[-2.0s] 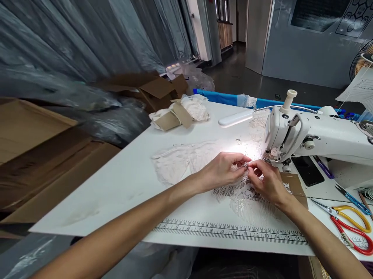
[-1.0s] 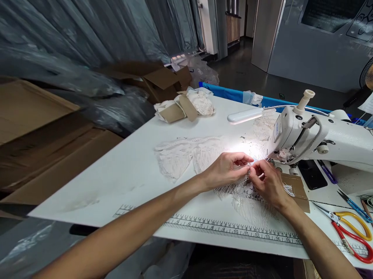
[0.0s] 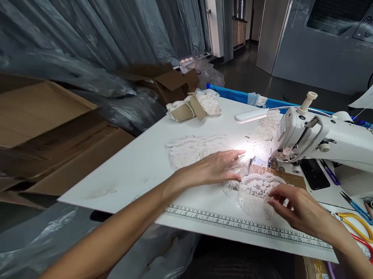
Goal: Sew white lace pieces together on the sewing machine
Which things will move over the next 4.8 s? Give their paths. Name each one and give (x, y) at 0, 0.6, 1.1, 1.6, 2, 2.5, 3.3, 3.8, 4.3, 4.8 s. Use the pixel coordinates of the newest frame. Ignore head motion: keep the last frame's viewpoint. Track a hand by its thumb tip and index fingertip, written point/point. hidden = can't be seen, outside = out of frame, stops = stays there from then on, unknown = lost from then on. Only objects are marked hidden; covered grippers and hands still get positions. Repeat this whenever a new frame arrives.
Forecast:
white fringed lace piece: (256, 192) (264, 195) (263, 192) (263, 178) (264, 180) (255, 181) stops
left hand: (242, 173)/(245, 156) (198, 143)/(202, 135) (254, 175)/(250, 179) (260, 155)/(265, 158) (257, 161)/(262, 161) (254, 178)/(256, 167) (252, 177)/(252, 166) (249, 175)/(252, 162) stops
right hand: (270, 201)/(271, 205) (293, 190)/(288, 184) (285, 187)/(287, 193) (285, 174)/(285, 170) (280, 175)/(280, 171) (271, 175)/(266, 173) (269, 181)/(261, 175) (267, 177)/(260, 168) (273, 177)/(265, 168) (269, 183)/(259, 176)

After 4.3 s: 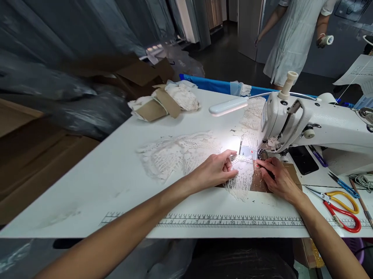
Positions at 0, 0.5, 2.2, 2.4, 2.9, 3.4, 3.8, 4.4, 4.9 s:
white fringed lace piece: (242, 174) (242, 175) (246, 177) (250, 174) (250, 171) (251, 171) (251, 170) (251, 168) (252, 163)
right hand: (262, 169)/(254, 161) (259, 175)/(249, 169) (259, 181)/(249, 177) (262, 177)/(253, 172) (259, 178)/(252, 171) (260, 176)/(253, 171) (261, 177)/(253, 172) (260, 173)/(254, 165) (260, 172)/(256, 160)

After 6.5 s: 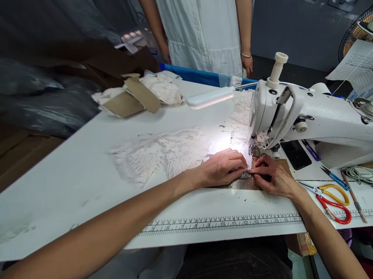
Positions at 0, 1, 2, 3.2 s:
white fringed lace piece: (241, 155) (241, 151) (239, 144) (238, 138)
left hand: (246, 169)/(244, 173) (245, 176)/(244, 177) (241, 171)/(248, 165) (246, 166)/(246, 150)
right hand: (256, 174)/(247, 172) (256, 167)/(247, 163) (256, 168)/(247, 160) (262, 161)/(257, 157)

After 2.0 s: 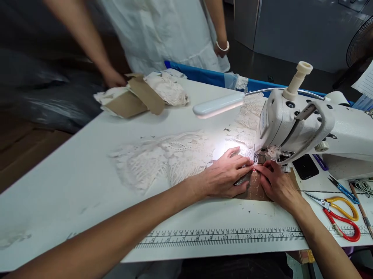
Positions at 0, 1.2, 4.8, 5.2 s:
left hand: (246, 179)/(253, 172) (252, 174)/(252, 156) (211, 173)/(207, 181) (268, 222)/(262, 201)
right hand: (261, 176)/(252, 166) (268, 170)/(262, 165) (282, 172)/(277, 170) (259, 213)/(252, 213)

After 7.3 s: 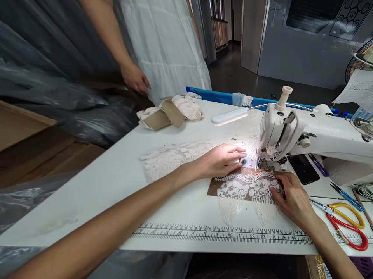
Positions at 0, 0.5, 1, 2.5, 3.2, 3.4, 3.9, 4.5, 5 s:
white fringed lace piece: (247, 192) (255, 187) (252, 185) (240, 184) (240, 184) (240, 185) (239, 184) (242, 187) (247, 181)
left hand: (241, 165)/(246, 160) (244, 182)/(251, 174) (245, 175)/(243, 171) (238, 176)/(238, 164) (239, 177)/(237, 164) (238, 176)/(237, 164) (238, 174)/(237, 162) (248, 182)/(249, 177) (251, 176)/(251, 170)
right hand: (273, 185)/(275, 178) (276, 176)/(278, 177) (262, 177)/(264, 172) (256, 177)/(251, 168) (263, 186)/(251, 182) (260, 192)/(248, 187) (259, 191)/(248, 187) (260, 192)/(248, 188) (261, 188)/(252, 181)

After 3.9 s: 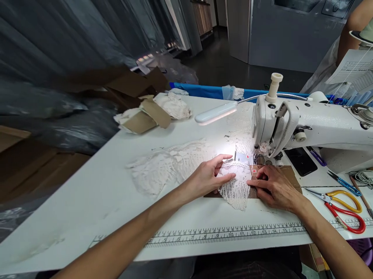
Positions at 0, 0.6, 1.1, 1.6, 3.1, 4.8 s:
white fringed lace piece: (237, 182) (239, 184) (245, 178) (246, 177) (249, 168) (248, 166)
left hand: (234, 173)/(232, 159) (246, 179)/(246, 174) (249, 173)/(248, 166) (248, 172)/(249, 167) (251, 172)/(249, 167) (252, 177)/(250, 179)
right hand: (257, 187)/(246, 184) (259, 188)/(246, 185) (259, 184)/(250, 178) (258, 182)/(250, 177) (259, 177)/(252, 165) (348, 226)/(327, 216)

